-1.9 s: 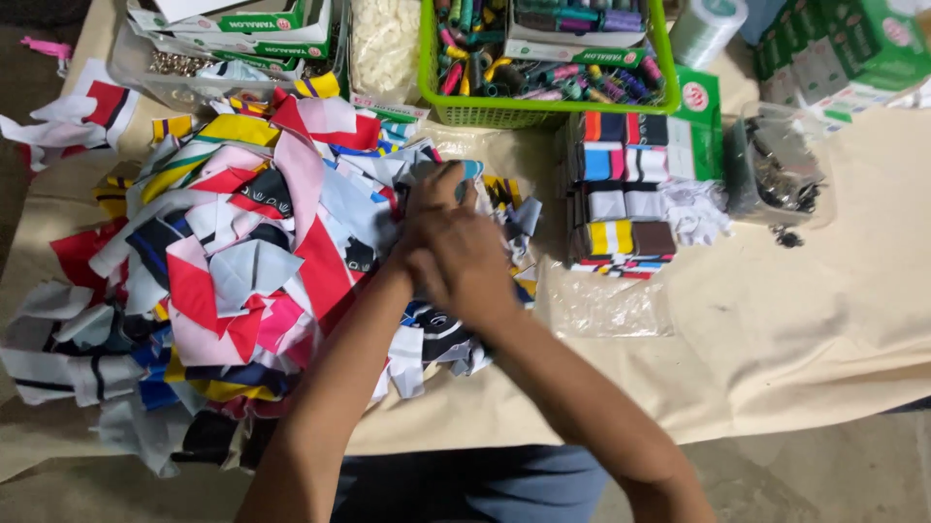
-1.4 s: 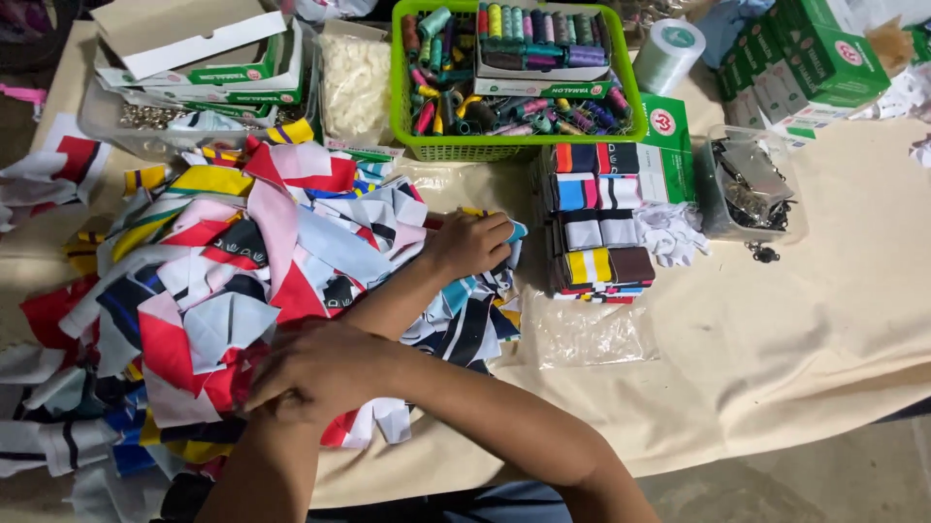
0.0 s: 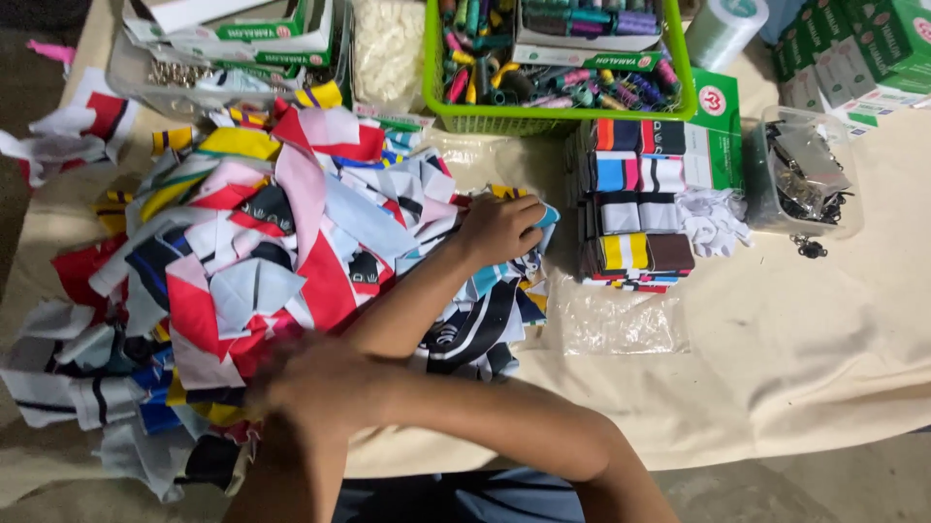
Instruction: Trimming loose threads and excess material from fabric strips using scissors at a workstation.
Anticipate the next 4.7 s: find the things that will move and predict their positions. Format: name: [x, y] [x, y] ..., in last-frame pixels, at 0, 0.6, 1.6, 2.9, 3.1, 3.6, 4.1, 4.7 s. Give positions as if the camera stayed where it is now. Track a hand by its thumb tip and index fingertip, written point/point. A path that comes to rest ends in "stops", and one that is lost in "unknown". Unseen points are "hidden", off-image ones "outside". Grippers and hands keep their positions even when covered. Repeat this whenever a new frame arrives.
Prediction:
teal fabric strip with white stripes: [535, 225] [461, 188] [494, 230] [465, 214] [461, 212] [469, 210] [477, 215] [481, 217]
black thread snips: hidden hidden [536, 218] [520, 203] [499, 211] [497, 218] [503, 226] [506, 223]
left hand: [537, 221]/[535, 221] [479, 168]/[474, 163] [494, 204]/[495, 215] [462, 176]/[450, 213] [452, 176]/[449, 209] [471, 182]/[469, 207] [485, 190]/[487, 175] [490, 196]/[492, 179]
right hand: [295, 424]/[260, 415] [501, 218]/[501, 211] [504, 206]/[501, 218] [529, 201]/[510, 194] [506, 212]/[489, 239] [503, 217]/[485, 208] [507, 216]/[496, 214] [507, 217]/[499, 218]

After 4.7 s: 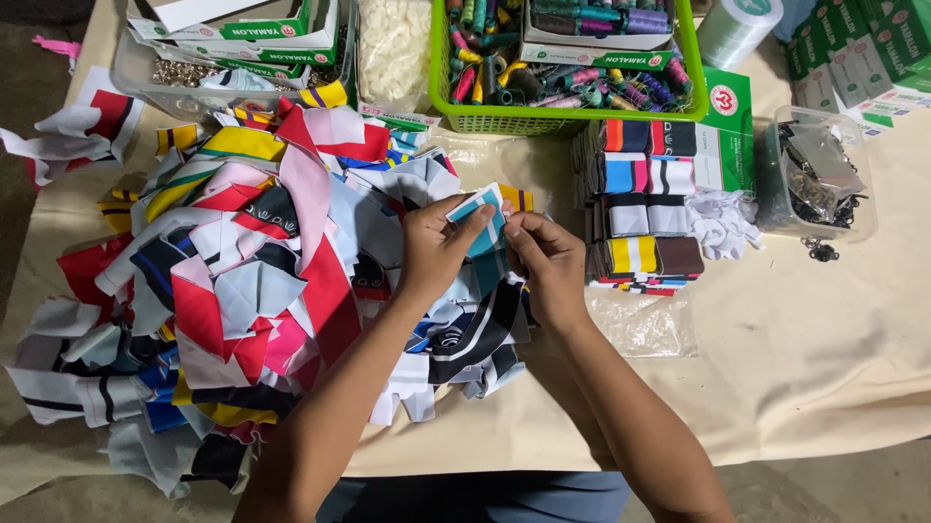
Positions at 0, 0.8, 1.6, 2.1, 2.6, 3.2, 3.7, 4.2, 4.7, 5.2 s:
teal fabric strip with white stripes: [483, 227] [461, 220] [481, 228] [480, 226] [483, 229] [483, 231] [476, 232] [472, 229] [474, 226] [482, 221]
left hand: [493, 206]/[495, 188] [458, 187]/[459, 178] [487, 201]/[490, 195] [485, 199]/[487, 194] [492, 205]/[493, 200] [490, 202]/[491, 201] [487, 194]/[488, 193] [479, 183]/[470, 179] [474, 186]/[479, 191] [488, 190]/[492, 188]

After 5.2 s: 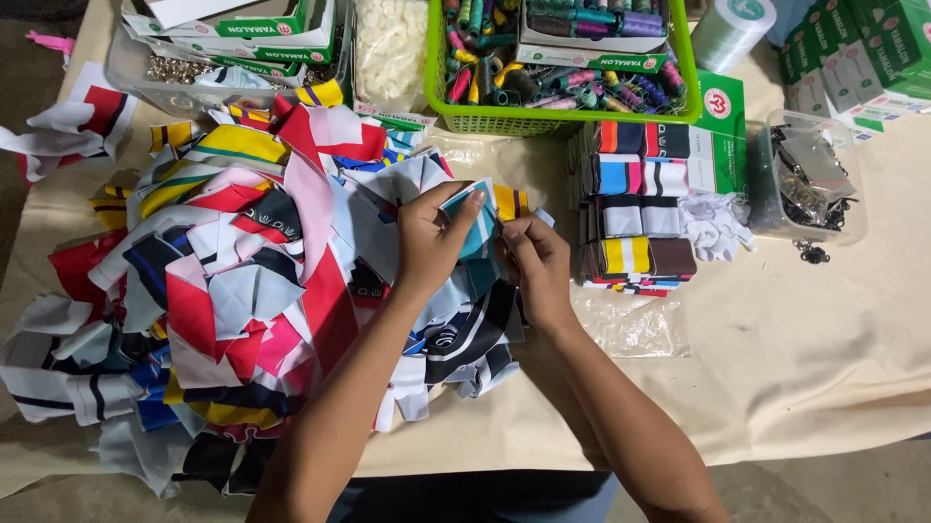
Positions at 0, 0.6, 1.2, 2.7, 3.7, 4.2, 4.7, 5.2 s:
teal fabric strip with white stripes: [476, 224] [485, 229] [487, 231] [487, 239] stops
black thread snips: [499, 237] [512, 242] [514, 244] stops
left hand: [482, 193]/[486, 192] [494, 199]/[496, 198] [498, 203]/[500, 205] [503, 210]/[503, 202] [505, 214]/[505, 209] [504, 207]/[505, 197] [509, 212]/[508, 205] [508, 214]/[510, 202]
right hand: [508, 228]/[495, 239] [512, 231]/[505, 245] [514, 228]/[510, 243] [518, 230]/[510, 251] stops

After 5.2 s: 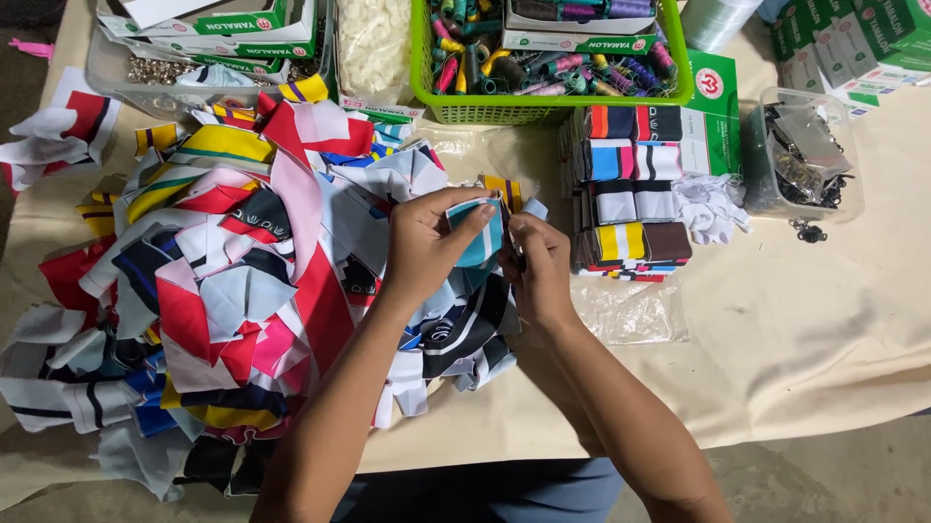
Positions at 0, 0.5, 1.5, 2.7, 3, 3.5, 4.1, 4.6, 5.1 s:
teal fabric strip with white stripes: [480, 235] [479, 237] [480, 242] [390, 213] [389, 212] [382, 223] [459, 229] [484, 225] [500, 237]
black thread snips: [509, 238] [508, 237] [511, 241] [482, 246] [493, 243] hidden hidden [538, 215] [536, 210]
small white fabric scrap: hidden hidden hidden hidden [469, 229] [578, 189] [656, 185] hidden hidden
left hand: [494, 206]/[496, 194] [491, 203]/[495, 195] [493, 212]/[496, 201] [342, 150]/[349, 142] [324, 150]/[331, 141] [298, 140]/[303, 131] [469, 199]/[476, 192] [461, 183]/[481, 175] [496, 235]/[505, 240]
right hand: [510, 225]/[505, 247] [510, 226]/[494, 238] [511, 226]/[503, 248] [461, 255]/[465, 236] [477, 249]/[472, 231] [564, 182]/[558, 184] [608, 181]/[616, 149] [493, 223]/[493, 217] [541, 183]/[514, 218]

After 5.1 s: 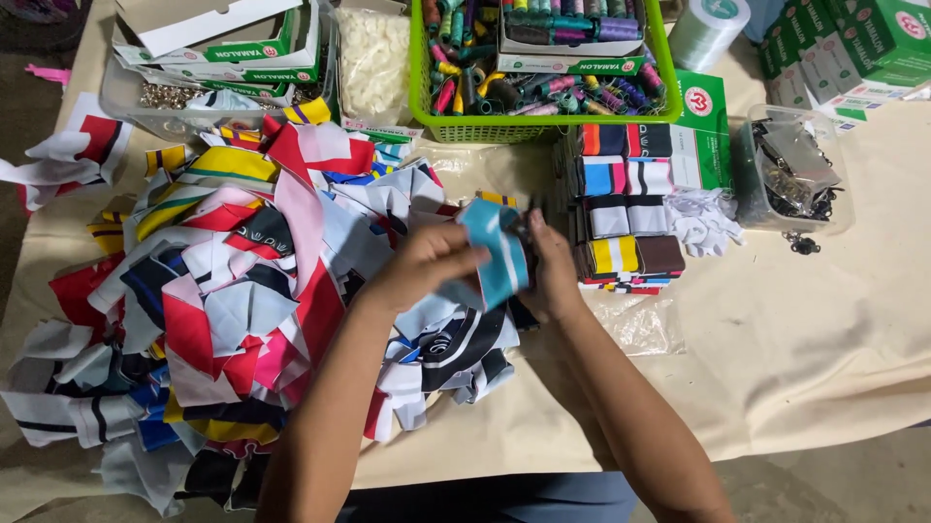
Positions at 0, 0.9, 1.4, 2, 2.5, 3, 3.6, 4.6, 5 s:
teal fabric strip with white stripes: [495, 253] [494, 242] [480, 224] [466, 244] [474, 283] [471, 264] [471, 259] [466, 254] [453, 238]
black thread snips: [529, 227] [550, 239] [531, 227] [531, 240] [534, 248] [535, 232] [534, 234] [527, 236] [508, 234]
left hand: [491, 251]/[499, 256] [472, 212]/[466, 207] [471, 216]/[475, 203] [479, 226]/[454, 192] [488, 285]/[475, 292] [487, 248]/[490, 225] [474, 231]/[501, 226] [465, 233]/[483, 219] [457, 218]/[467, 194]
right hand: [533, 201]/[509, 234] [524, 257]/[521, 236] [506, 243]/[505, 256] [501, 260]/[496, 257] [491, 258]/[492, 249] [497, 247]/[499, 244] [509, 235]/[497, 258] [502, 245]/[497, 237] [507, 242]/[488, 242]

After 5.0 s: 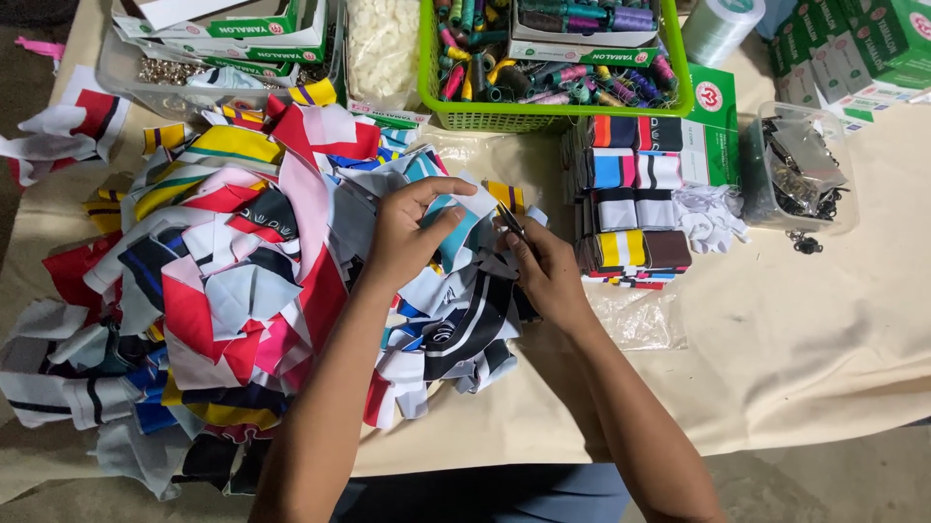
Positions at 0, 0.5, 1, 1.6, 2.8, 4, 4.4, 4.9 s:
teal fabric strip with white stripes: [458, 225] [488, 256] [485, 255] [476, 266] [474, 266] [451, 255] stops
black thread snips: [514, 224] [549, 227] [544, 217] [526, 225] [515, 228] [487, 254] stops
left hand: [463, 206]/[474, 181] [502, 246]/[514, 211] [493, 230]/[502, 199] [488, 241]/[504, 220] [486, 247]/[491, 230] [468, 254]/[479, 225] [472, 256]/[485, 227] [473, 256]/[486, 227]
right hand: [512, 231]/[493, 231] [513, 227]/[523, 255] [520, 219]/[520, 232] [496, 231]/[503, 250] [487, 247]/[495, 257] [493, 237]/[501, 284] stops

